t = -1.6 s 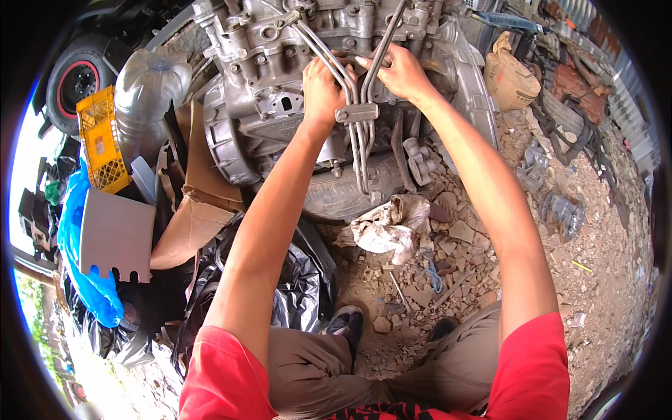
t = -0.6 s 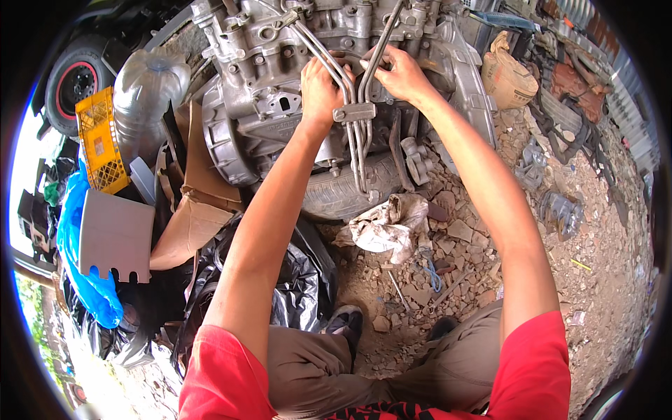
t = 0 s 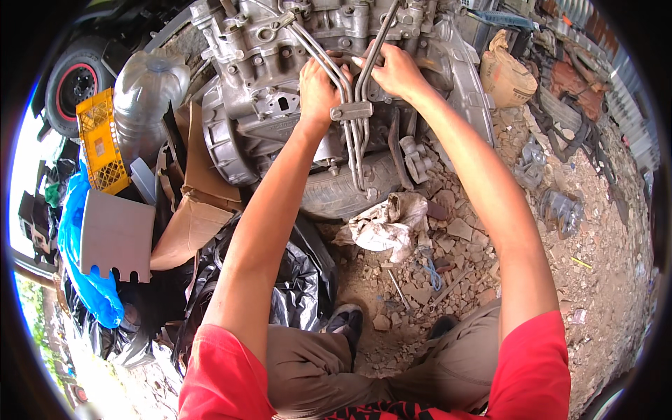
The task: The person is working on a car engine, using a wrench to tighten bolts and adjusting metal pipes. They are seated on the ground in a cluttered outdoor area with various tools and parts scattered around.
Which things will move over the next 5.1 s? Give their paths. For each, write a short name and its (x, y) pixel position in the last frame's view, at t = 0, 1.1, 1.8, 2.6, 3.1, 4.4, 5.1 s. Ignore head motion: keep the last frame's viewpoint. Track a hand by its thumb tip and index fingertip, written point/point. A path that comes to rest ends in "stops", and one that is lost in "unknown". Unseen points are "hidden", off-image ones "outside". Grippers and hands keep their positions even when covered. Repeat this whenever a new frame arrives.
small metal bolt: hidden hidden hidden hidden hidden (418, 260) (434, 175)
left hand: (347, 68)/(345, 63) (352, 76)/(348, 66) (350, 76)/(348, 70) (328, 71)/(326, 68) (383, 266)/(382, 265) (366, 277)/(367, 273) (314, 137)/(315, 134)
right hand: (358, 62)/(366, 56) (369, 65)/(378, 62) (370, 69)/(372, 65) (399, 73)/(400, 65) (432, 275)/(439, 265) (424, 272)/(421, 263) (434, 188)/(432, 181)

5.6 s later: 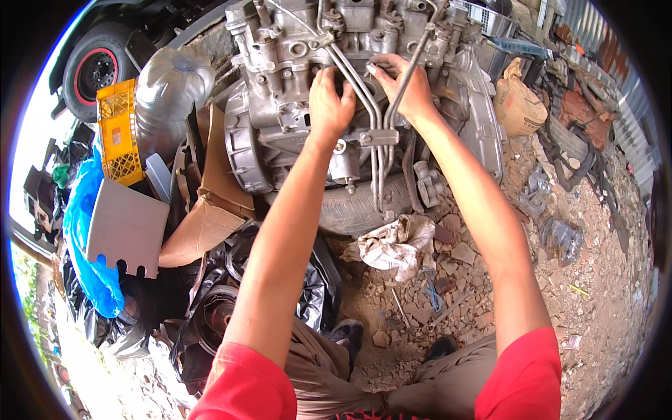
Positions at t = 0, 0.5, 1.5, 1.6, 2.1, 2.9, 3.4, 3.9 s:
small metal bolt: (374, 65) (352, 66) (357, 65) (357, 65) (354, 62) (348, 68) stops
left hand: (347, 84)/(335, 71) (329, 61)/(334, 71) (323, 50)/(336, 72) (325, 51)/(338, 71) (328, 54)/(343, 71) (331, 59)/(346, 74) (338, 68)/(344, 77) (336, 74)/(346, 72)
right hand: (370, 69)/(373, 62) (361, 71)/(359, 63) (358, 69)/(362, 65) (358, 68)/(361, 65) (356, 70)/(362, 65) (360, 73)/(360, 65) (353, 69)/(359, 65) (355, 69)/(362, 67)

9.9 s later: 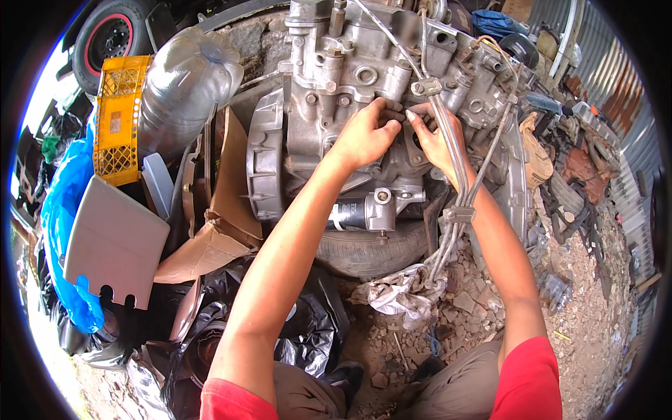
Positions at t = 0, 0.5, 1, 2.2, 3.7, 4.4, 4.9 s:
left hand: (396, 123)/(395, 111) (397, 123)/(398, 108) (388, 138)/(384, 128) (390, 143)/(387, 131) stops

